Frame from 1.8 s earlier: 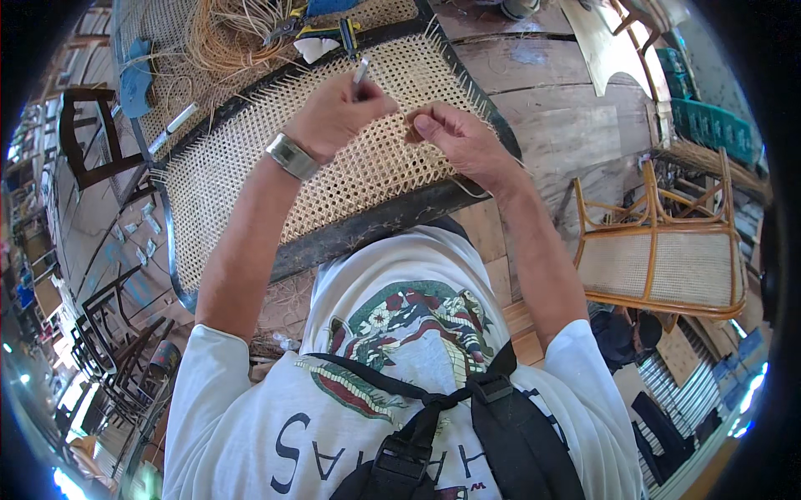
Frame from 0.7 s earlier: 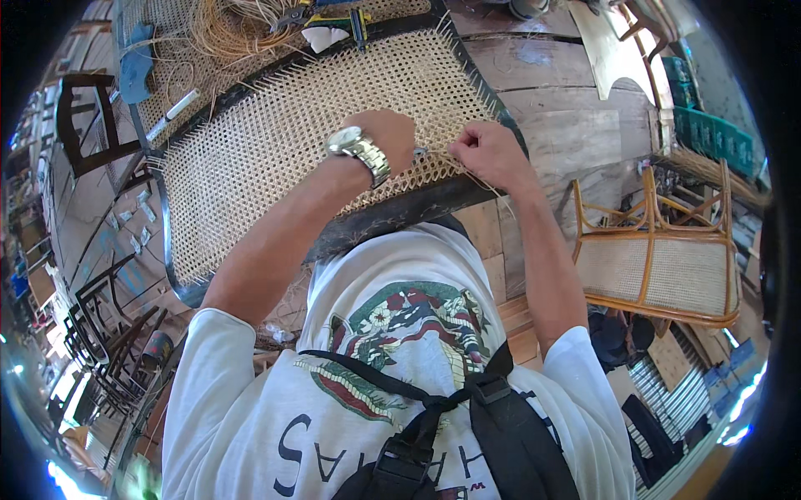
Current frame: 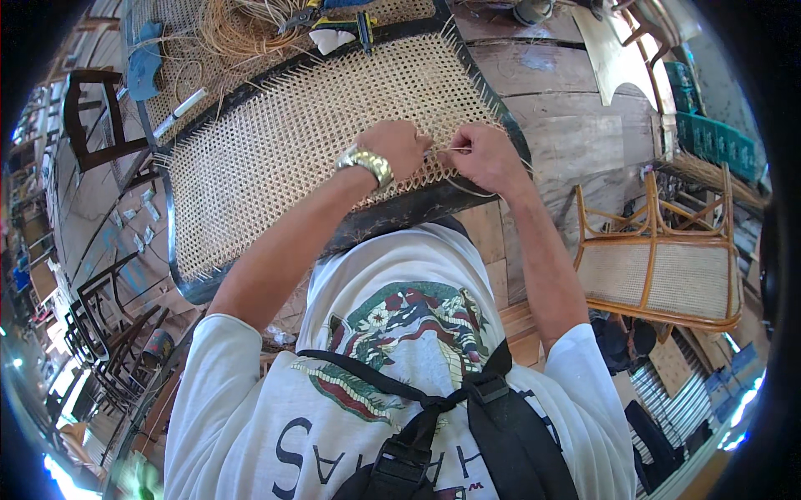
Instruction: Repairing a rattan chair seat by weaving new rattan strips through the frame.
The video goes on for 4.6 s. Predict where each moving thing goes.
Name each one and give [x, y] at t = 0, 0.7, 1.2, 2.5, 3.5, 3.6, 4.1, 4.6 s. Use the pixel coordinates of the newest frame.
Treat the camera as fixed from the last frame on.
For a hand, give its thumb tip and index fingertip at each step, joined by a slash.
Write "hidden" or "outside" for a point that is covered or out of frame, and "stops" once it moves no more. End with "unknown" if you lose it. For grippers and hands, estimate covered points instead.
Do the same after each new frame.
small metal weaving tool: [422, 137] [325, 80] [395, 120] [421, 129] [155, 81] [122, 104] [182, 136] [186, 168]
long thin rattan strip: [448, 152] [445, 162] [458, 175] [448, 157] [249, 96] [229, 97] [240, 108] [254, 168]
left hand: [425, 148]/[405, 149] [345, 97]/[313, 99] [402, 139]/[379, 136] [418, 150]/[402, 139] [169, 86]/[157, 84] [136, 95]/[124, 95] [206, 118]/[226, 98] [221, 160]/[229, 146]
right hand: [450, 153]/[457, 151] [465, 163]/[470, 158] [462, 151]/[484, 165] [455, 163]/[461, 161] [301, 108]/[304, 111] [270, 107]/[272, 106] [281, 126]/[282, 126] [245, 159]/[246, 165]

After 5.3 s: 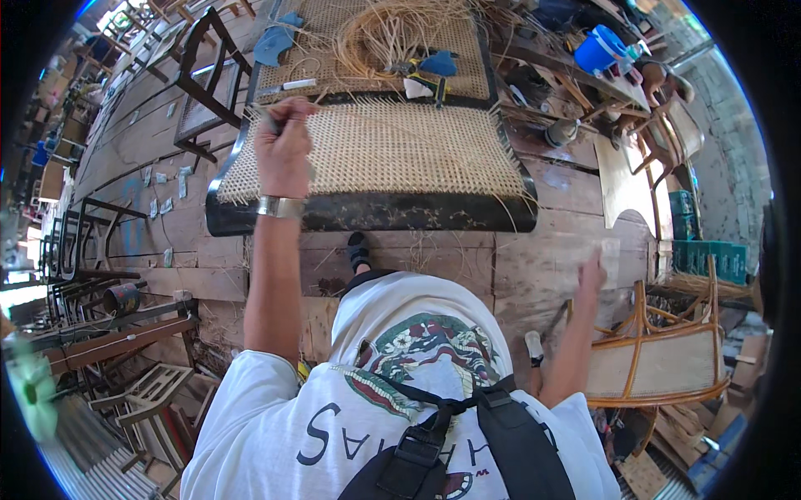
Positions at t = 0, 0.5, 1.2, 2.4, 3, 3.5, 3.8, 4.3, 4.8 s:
small metal weaving tool: [273, 124] [242, 104] hidden [283, 76] [481, 199] [441, 171] [452, 178] hidden hidden
long thin rattan strip: [323, 112] [320, 101] [352, 100] [367, 75] [538, 195] [487, 205] [488, 214] stops
left hand: [300, 106]/[304, 105] [292, 90]/[294, 90] [335, 92]/[325, 96] [303, 60]/[312, 73] [476, 216]/[470, 211] [435, 164]/[431, 170] [439, 174]/[433, 175] [456, 167]/[451, 168] [450, 179]/[437, 179]
right hand: [591, 250]/[579, 263] [528, 258]/[533, 250] [634, 387]/[637, 394] [380, 79]/[382, 84] [627, 166]/[628, 166] [479, 179]/[481, 182] [484, 181]/[488, 185] [484, 177]/[485, 180] [475, 184]/[476, 187]

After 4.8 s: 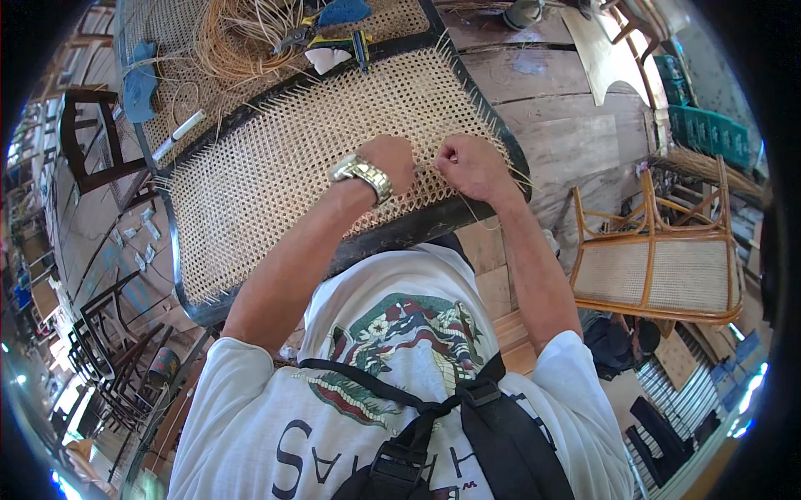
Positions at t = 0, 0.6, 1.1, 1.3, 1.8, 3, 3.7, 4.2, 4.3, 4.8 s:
small metal weaving tool: hidden hidden [406, 159] [406, 161] [406, 164] [393, 159] [397, 160] [343, 96] [395, 121] [401, 141]
long thin rattan strip: [464, 203] [461, 204] [431, 172] [432, 171] [423, 158] [409, 157] [410, 156] [435, 167] [440, 168] [444, 173]
left hand: [411, 167]/[395, 169] [403, 161]/[379, 157] [395, 156]/[383, 157] [397, 157]/[385, 157] [409, 160]/[394, 171] [388, 156]/[371, 158] [403, 146]/[385, 168] [352, 108]/[328, 103] [395, 146]/[376, 131] [407, 159]/[380, 154]
right hand: [443, 162]/[445, 162] [420, 144]/[424, 138] [429, 151]/[440, 155] [433, 154]/[439, 153] [427, 161]/[431, 157] [416, 150]/[429, 154] [414, 156]/[419, 155] [441, 145]/[455, 149] [446, 154]/[467, 161] [462, 169]/[481, 181]

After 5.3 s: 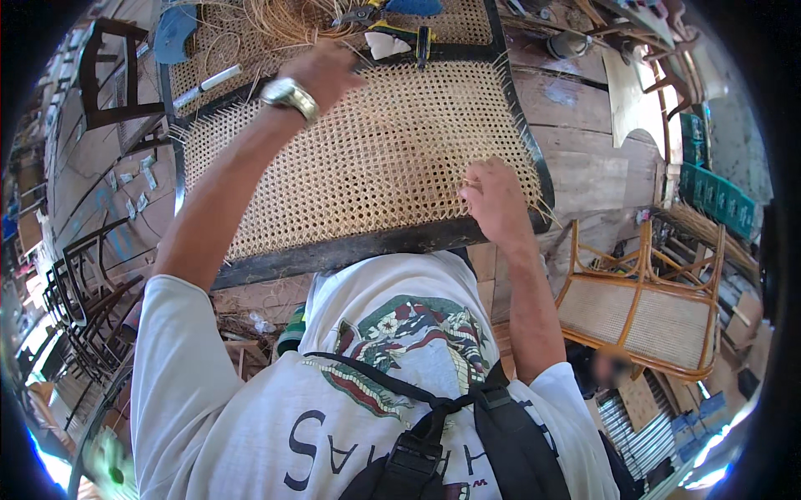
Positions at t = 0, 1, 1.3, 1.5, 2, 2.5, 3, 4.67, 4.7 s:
small metal weaving tool: [358, 66] [364, 79] [297, 53] [417, 103] [420, 140] hidden hidden hidden hidden
long thin rattan strip: [462, 182] [418, 120] [386, 84] [500, 225] [451, 170] [451, 164] [458, 165] [446, 174] [445, 174]
left hand: [365, 84]/[348, 71] [365, 100]/[337, 96] [307, 72]/[285, 62] [431, 127]/[396, 119] [433, 161]/[406, 142] [410, 149]/[403, 143] [431, 154]/[428, 147] [423, 158]/[407, 163] [425, 156]/[407, 162]
right hand: [467, 187]/[479, 183] [451, 161]/[453, 152] [447, 91]/[432, 97] [605, 167]/[594, 154] [472, 155]/[476, 154] [469, 159]/[471, 157] [474, 156]/[477, 157] [447, 159]/[453, 158] [446, 159]/[452, 157]

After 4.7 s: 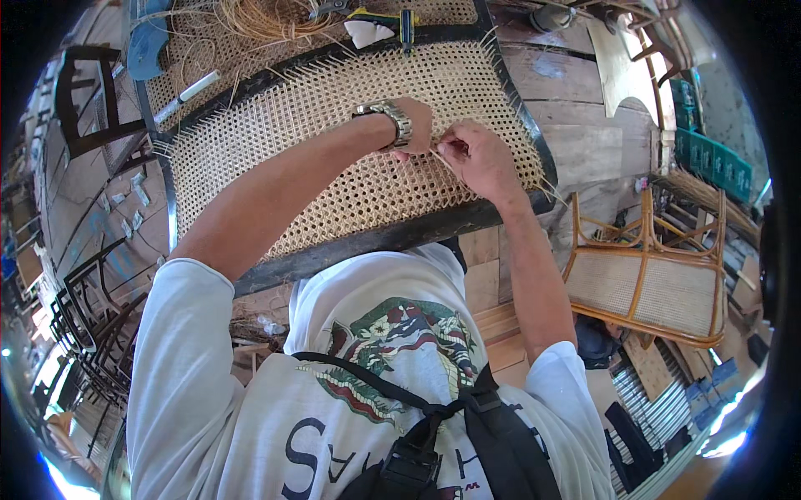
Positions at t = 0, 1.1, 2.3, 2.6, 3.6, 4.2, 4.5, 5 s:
small metal weaving tool: hidden [412, 141] [401, 148] [369, 140] [399, 123] [417, 128] [417, 127] [363, 96]
long thin rattan strip: [443, 160] [439, 146] [440, 153] [436, 155] [444, 160] [448, 147] [441, 136] [392, 117]
left hand: [420, 144]/[402, 152] [401, 143]/[383, 145] [397, 160]/[385, 148] [412, 138]/[396, 152] [399, 130]/[383, 121] [421, 144]/[389, 128] [425, 145]/[393, 133] [372, 105]/[340, 97]
right hand: [443, 145]/[449, 143] [453, 136]/[459, 136] [445, 135]/[452, 135] [435, 139]/[440, 139] [466, 151]/[476, 152] [457, 123]/[474, 141] [458, 116]/[458, 127] [441, 153]/[452, 155]

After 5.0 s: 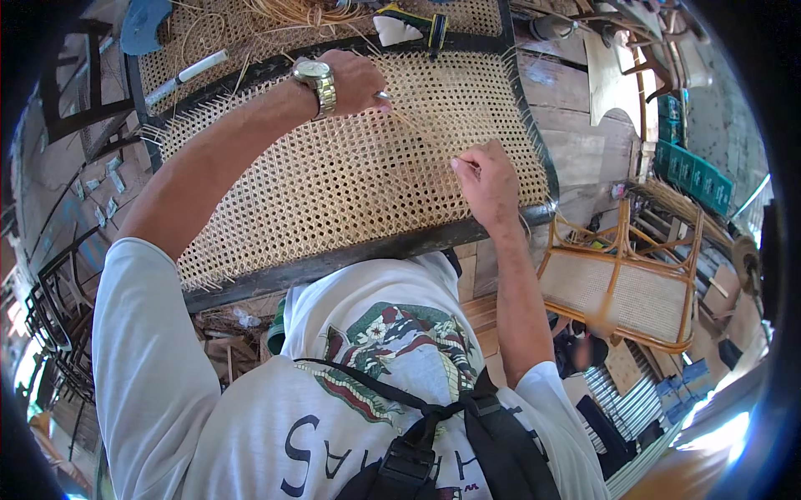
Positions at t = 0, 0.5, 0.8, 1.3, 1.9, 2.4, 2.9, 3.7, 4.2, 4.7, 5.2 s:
small metal weaving tool: [382, 96] [272, 26] [277, 68] [292, 152] [317, 250] [373, 204] [431, 161] hidden hidden [402, 130] hidden
long thin rattan strip: [411, 122] [518, 215] [525, 209] [521, 192] [370, 102] [530, 151] [444, 145] [435, 135] [424, 119] [426, 139] [429, 139]
left hand: [392, 107]/[357, 94] [291, 48]/[273, 38] [425, 225]/[422, 185] [425, 245]/[434, 204] [319, 261]/[315, 257] [455, 185]/[445, 180] [406, 171]/[412, 164] [414, 131]/[400, 124] [407, 134]/[378, 123] [400, 129]/[384, 124] [410, 129]/[401, 119]
right hand: [456, 164]/[467, 166] [540, 195]/[550, 203] [541, 228]/[528, 229] [633, 356]/[634, 361] [416, 133]/[420, 124] [624, 156]/[620, 149] [456, 141]/[453, 139] [449, 137]/[449, 136] [434, 112]/[431, 114] [431, 122]/[436, 127] [435, 131]/[440, 131]

